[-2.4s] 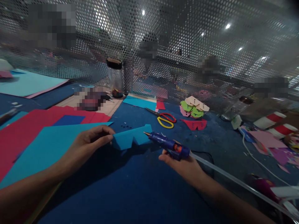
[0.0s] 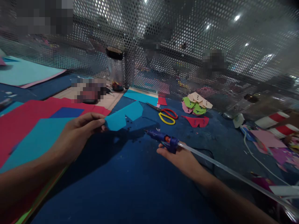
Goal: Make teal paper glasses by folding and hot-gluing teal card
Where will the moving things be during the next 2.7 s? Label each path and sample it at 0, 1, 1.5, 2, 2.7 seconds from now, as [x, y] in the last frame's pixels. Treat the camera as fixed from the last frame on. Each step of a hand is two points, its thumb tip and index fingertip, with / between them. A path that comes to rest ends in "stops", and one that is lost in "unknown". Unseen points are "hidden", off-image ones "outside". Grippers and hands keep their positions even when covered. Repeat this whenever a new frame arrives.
teal card glasses cutout: [124, 116] [134, 130] stops
left hand: [106, 121]/[105, 122] [115, 130]/[114, 131] stops

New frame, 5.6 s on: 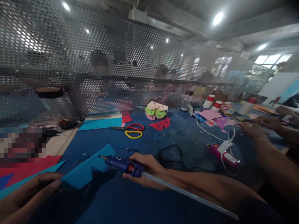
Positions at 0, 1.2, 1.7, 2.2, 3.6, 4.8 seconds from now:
blue hot glue gun: [123, 166] [122, 168] [122, 168] [126, 171] [131, 167] [132, 167]
right hand: [125, 180]/[127, 165] [123, 182]/[125, 166] [122, 183]/[125, 167] [126, 181]/[127, 170] [127, 176]/[131, 170] [127, 176]/[131, 170]

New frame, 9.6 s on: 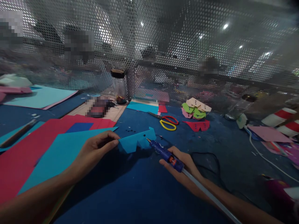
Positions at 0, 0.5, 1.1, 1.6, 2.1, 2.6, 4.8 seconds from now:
teal card glasses cutout: [137, 141] [137, 140] [137, 140] [137, 140] [137, 140] [137, 140] [127, 126]
blue hot glue gun: [166, 155] [166, 155] [166, 155] [166, 155] [166, 155] [167, 155] [165, 148]
left hand: [120, 140]/[119, 141] [120, 140]/[119, 141] [120, 140]/[118, 142] [120, 141]/[119, 142] [120, 140]/[119, 143] [120, 140]/[119, 142] [109, 131]/[109, 130]
right hand: [162, 161]/[166, 160] [162, 160]/[166, 159] [161, 160]/[167, 160] [161, 160]/[167, 160] [161, 162]/[168, 161] [161, 161]/[169, 161] [162, 154]/[166, 157]

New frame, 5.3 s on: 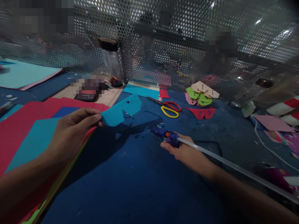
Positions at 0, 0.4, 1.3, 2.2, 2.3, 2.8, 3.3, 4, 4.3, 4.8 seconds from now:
teal card glasses cutout: [122, 110] [123, 111] [125, 113] [126, 115] [127, 117] [133, 125] stops
blue hot glue gun: [166, 136] [164, 141] [162, 144] [166, 143] [169, 143] [171, 140] [169, 141] stops
left hand: [102, 116]/[101, 115] [103, 117]/[102, 116] [104, 117]/[105, 118] [106, 118]/[106, 119] [108, 119]/[108, 121] [113, 125]/[112, 126] stops
right hand: [162, 143]/[166, 145] [162, 149]/[168, 151] [161, 152]/[168, 155] [162, 151]/[168, 153] [163, 151]/[168, 152] [165, 147]/[169, 148] [164, 148]/[168, 149] [163, 148]/[168, 149] [163, 148]/[168, 149] [165, 148]/[171, 150]

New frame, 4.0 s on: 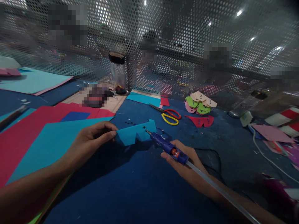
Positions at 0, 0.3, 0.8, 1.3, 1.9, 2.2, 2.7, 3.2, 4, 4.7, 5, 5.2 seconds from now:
teal card glasses cutout: [136, 132] [136, 132] [135, 131] [135, 131] [135, 132] [135, 131] [135, 131] [135, 130] [130, 123] [122, 115] stops
blue hot glue gun: [169, 147] [168, 148] [170, 149] [169, 148] [169, 148] [169, 148] [169, 148] [172, 146] [183, 134] [178, 133] [177, 135] [172, 137]
left hand: [118, 131]/[116, 133] [117, 132]/[116, 134] [117, 131]/[117, 132] [116, 131]/[116, 132] [116, 131]/[116, 133] [116, 131]/[116, 132] [116, 131]/[116, 132] [115, 130]/[115, 132] [112, 126]/[111, 127] [105, 121]/[103, 120] stops
right hand: [163, 154]/[168, 155] [163, 154]/[168, 155] [165, 154]/[171, 156] [164, 154]/[173, 158] [163, 154]/[173, 159] [163, 154]/[174, 158] [164, 154]/[174, 159] [164, 152]/[173, 158] [172, 141]/[173, 145] [173, 139]/[174, 142] [171, 142]/[174, 145] [167, 145]/[170, 148]

